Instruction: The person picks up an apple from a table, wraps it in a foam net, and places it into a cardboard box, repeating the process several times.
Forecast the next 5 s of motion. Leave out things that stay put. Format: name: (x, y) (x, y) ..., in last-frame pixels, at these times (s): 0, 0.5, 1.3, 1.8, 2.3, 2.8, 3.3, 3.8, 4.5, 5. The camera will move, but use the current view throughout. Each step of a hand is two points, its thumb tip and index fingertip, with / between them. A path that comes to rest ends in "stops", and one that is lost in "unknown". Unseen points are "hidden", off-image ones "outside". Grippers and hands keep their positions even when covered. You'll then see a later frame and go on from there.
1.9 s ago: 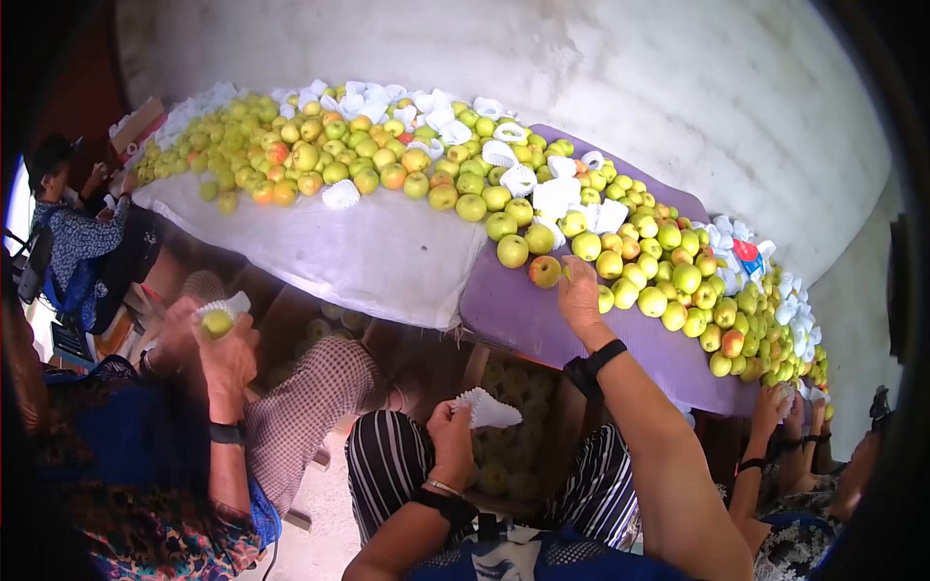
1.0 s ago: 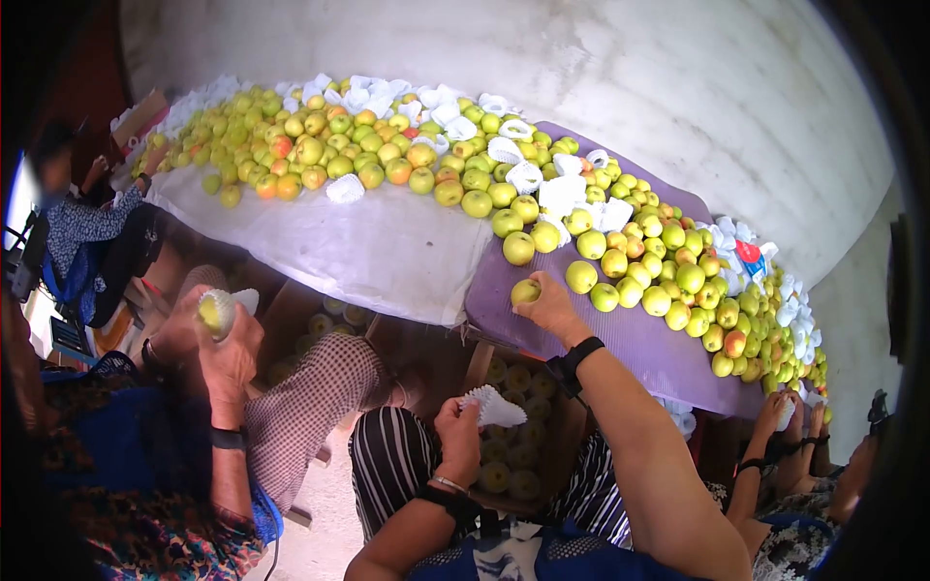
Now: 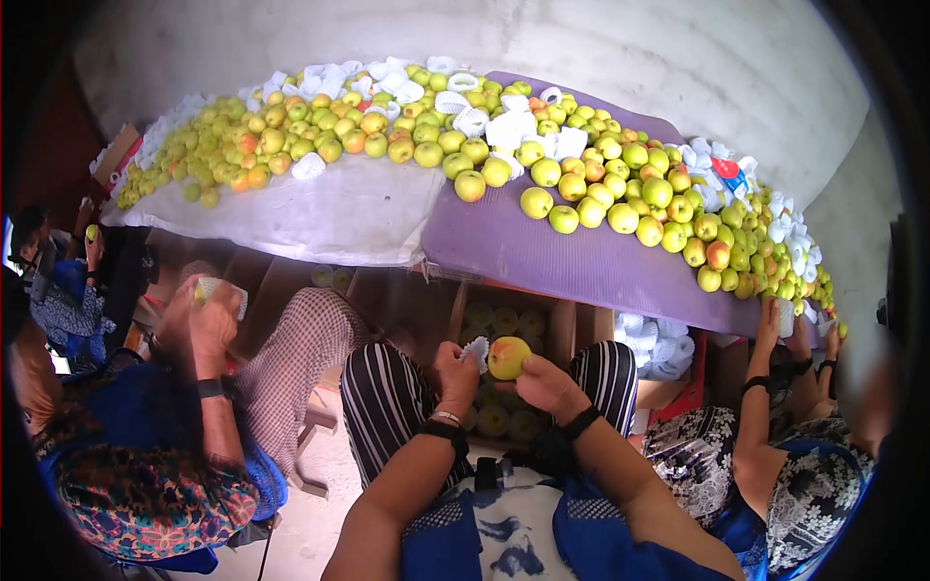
yellow-green apple with red blush: (509, 357) (504, 355) (501, 368) (496, 361) (499, 363) (490, 359) (489, 366) (492, 370) (494, 372) (494, 354)
white foam net: (475, 353) (481, 358) (492, 356) (493, 377) (489, 366) (494, 350) (494, 360) (498, 363) (493, 366) (487, 353)
left hand: (472, 352)/(462, 354) (486, 360)/(481, 362) (487, 363)/(484, 367) (486, 363)/(481, 350) (495, 369)/(484, 347) (489, 363)/(477, 343) (487, 358)/(486, 345) (488, 358)/(486, 348) (500, 370)/(488, 358) (480, 359)/(481, 340)
right hand: (525, 362)/(499, 349) (513, 361)/(501, 350) (496, 387)/(502, 348) (506, 373)/(514, 332) (517, 357)/(513, 347) (509, 367)/(506, 354) (517, 348)/(521, 345) (514, 356)/(518, 352) (511, 363)/(510, 351) (498, 374)/(490, 362)

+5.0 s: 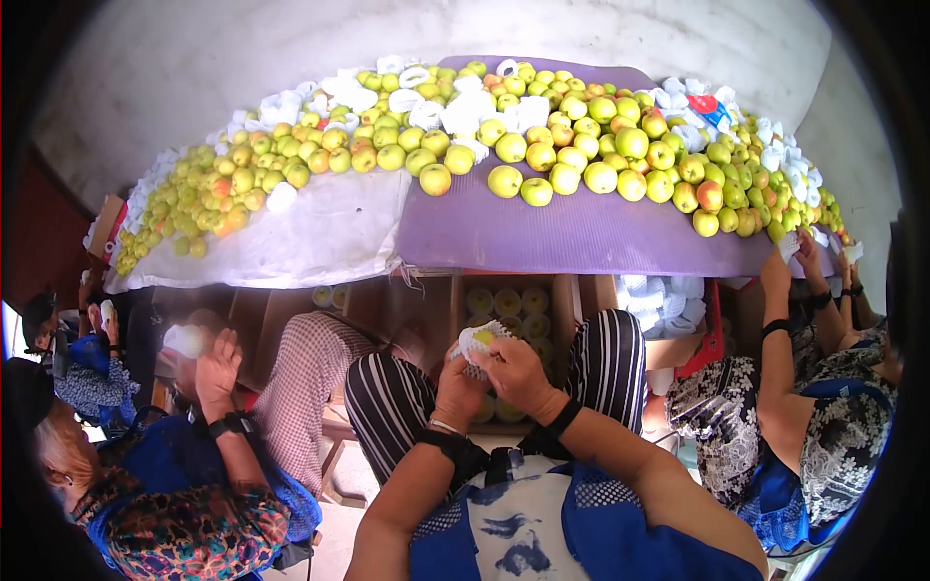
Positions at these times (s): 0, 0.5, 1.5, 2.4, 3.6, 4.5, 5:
yellow-green apple with red blush: (481, 346) (475, 345) (493, 360) (486, 356) (497, 369) (485, 359) (496, 354)
white foam net: (475, 346) (468, 345) (486, 370) (486, 372) (496, 383) (481, 373) (494, 370)
left hand: (471, 353)/(470, 333) (460, 350)/(479, 335) (475, 354)/(483, 341) (460, 344)/(483, 336) (469, 344)/(499, 342) (452, 346)/(481, 338) (475, 353)/(471, 355)
right hand: (488, 366)/(475, 356) (481, 380)/(478, 368) (517, 331)/(508, 335) (507, 340)/(504, 337) (513, 335)/(508, 343) (490, 365)/(486, 343) (499, 361)/(498, 332)

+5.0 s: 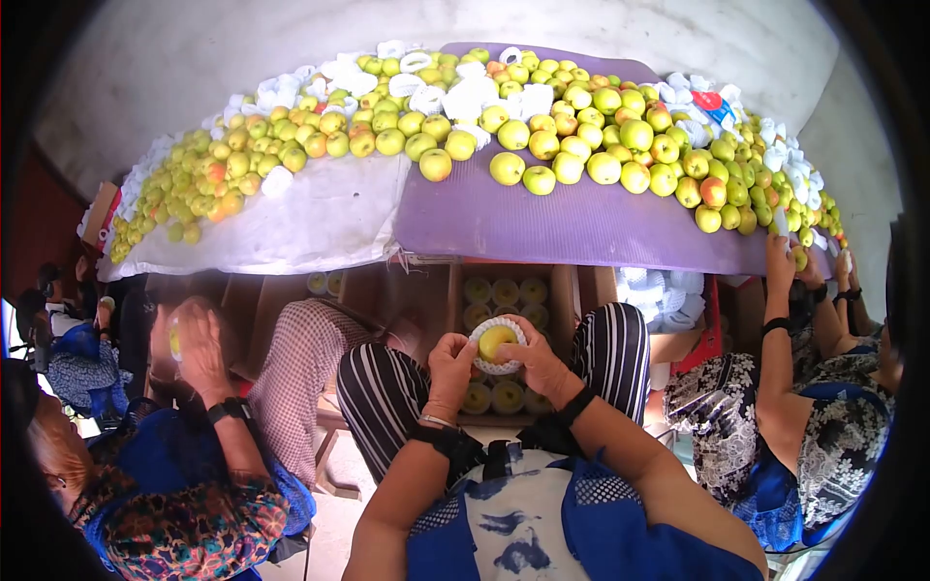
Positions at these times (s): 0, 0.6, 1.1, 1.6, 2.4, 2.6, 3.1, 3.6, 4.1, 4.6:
yellow-green apple with red blush: (497, 344) (493, 356) (492, 348) (476, 353) (476, 357) (470, 358) (469, 363) stops
white foam net: (496, 360) (493, 369) (490, 362) (468, 350) (471, 362) (467, 363) (467, 367) stops
left hand: (476, 343)/(472, 345) (479, 347)/(479, 339) (482, 348)/(479, 339) (480, 346)/(462, 337) (401, 332)/(405, 327) (409, 327)/(413, 323) (413, 324)/(419, 321) (418, 327)/(423, 324) (426, 325)/(430, 322) (432, 326)/(435, 322)
right hand: (500, 352)/(499, 321) (494, 365)/(488, 332) (506, 336)/(496, 320) (482, 384)/(467, 326) (476, 372)/(477, 343) (473, 370)/(473, 341) (472, 364)/(471, 345) (466, 374)/(472, 350) stops

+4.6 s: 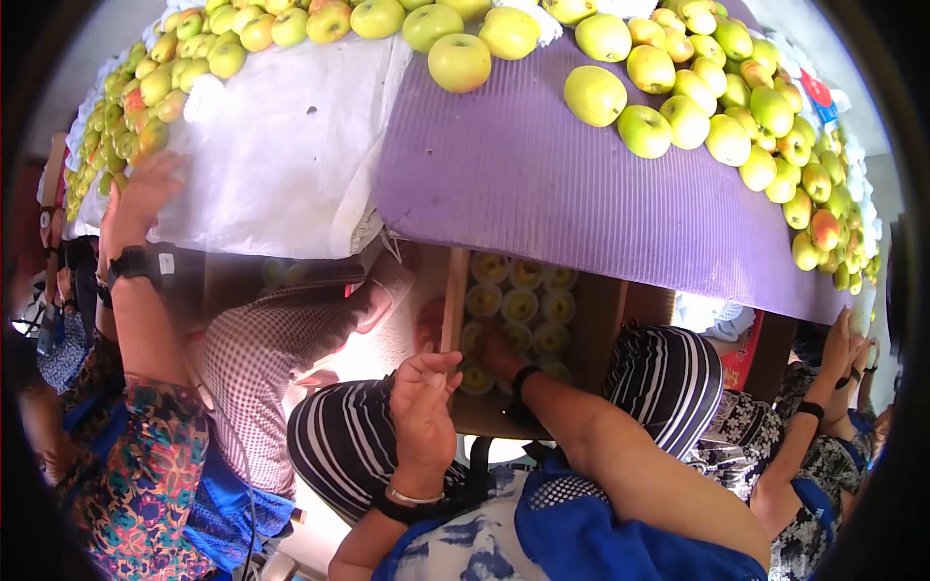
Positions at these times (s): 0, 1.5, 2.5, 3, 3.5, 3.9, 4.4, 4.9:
white foam net: outside outside outside outside outside (508, 155) (500, 394) (477, 423)
white foam net: outside outside outside outside outside (549, 92) (550, 357) (559, 366)
left hand: (435, 375)/(440, 359) (448, 376)/(450, 360) (481, 368)/(478, 361) (483, 360)/(493, 364) (502, 365)/(505, 360) (479, 371)/(458, 329) (498, 398)/(517, 375) (489, 422)/(480, 402)
right hand: (469, 351)/(478, 314) (482, 305)/(482, 290) (576, 14)/outside outside outside (581, 164)/(576, 140) (562, 425)/(567, 412) (589, 417)/(577, 392)

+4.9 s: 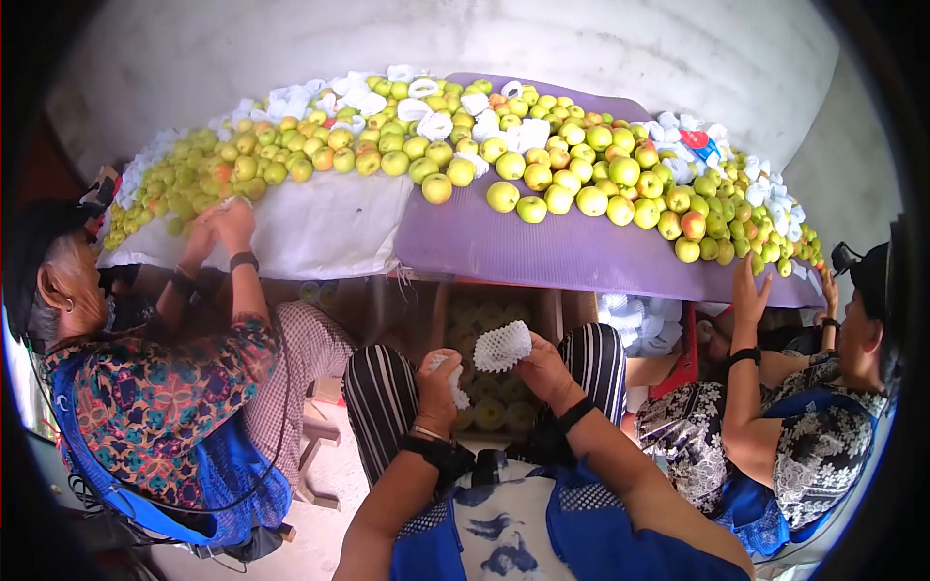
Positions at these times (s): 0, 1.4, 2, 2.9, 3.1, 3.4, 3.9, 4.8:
white foam net: (452, 382) (466, 392) (464, 389) (457, 391) (464, 388) (464, 395) (467, 398) (479, 376)
white foam net: (503, 346) (501, 363) (504, 374) (494, 357) (492, 380) (478, 366) (484, 362) (504, 345)
left hand: (458, 366)/(452, 353) (472, 363)/(476, 358) (457, 362)/(474, 349) (465, 373)/(463, 357) (477, 372)/(471, 348) (466, 361)/(464, 355) (480, 367)/(478, 359) (464, 359)/(466, 355)
right hand: (519, 348)/(507, 334) (515, 344)/(502, 346) (500, 356)/(488, 359) (516, 346)/(516, 342) (504, 364)/(501, 356) (493, 370)/(495, 355) (477, 393)/(468, 361) (486, 369)/(485, 352)

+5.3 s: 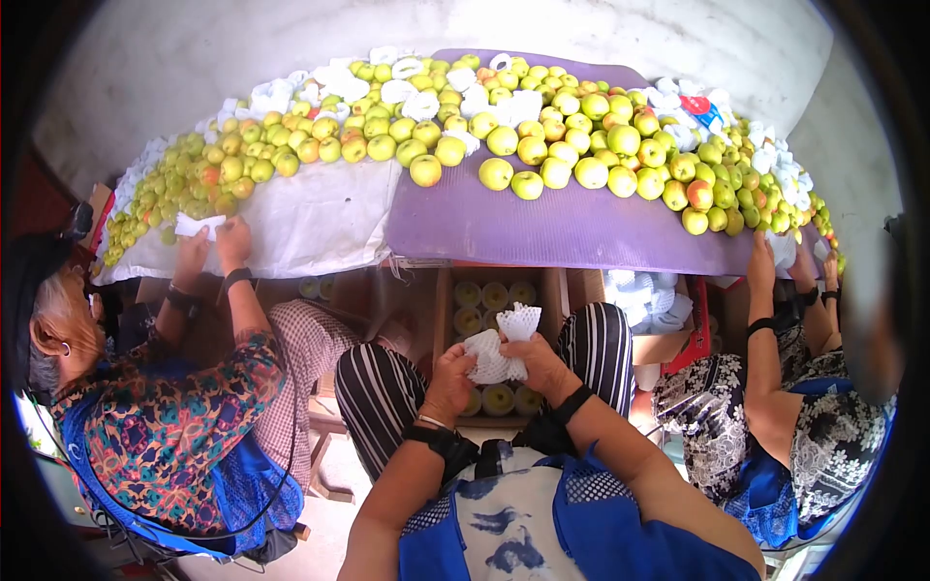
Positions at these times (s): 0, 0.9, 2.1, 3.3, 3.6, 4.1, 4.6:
white foam net: (485, 359) (473, 360) (480, 376) (465, 364) (470, 355) (478, 361) (476, 364)
white foam net: (519, 324) (508, 338) (530, 326) (531, 328) (501, 350) (495, 357) (492, 365)
left hand: (474, 356)/(481, 341) (466, 358)/(465, 349) (450, 368)/(463, 357) (462, 364)/(452, 362) (476, 359)/(475, 354) (485, 365)/(497, 359) (493, 366)/(493, 356)
right hand: (504, 347)/(499, 333) (493, 361)/(488, 344) (513, 347)/(510, 337) (509, 346)/(507, 344) (485, 376)/(476, 352) (479, 384)/(471, 366) (480, 411)/(466, 390)

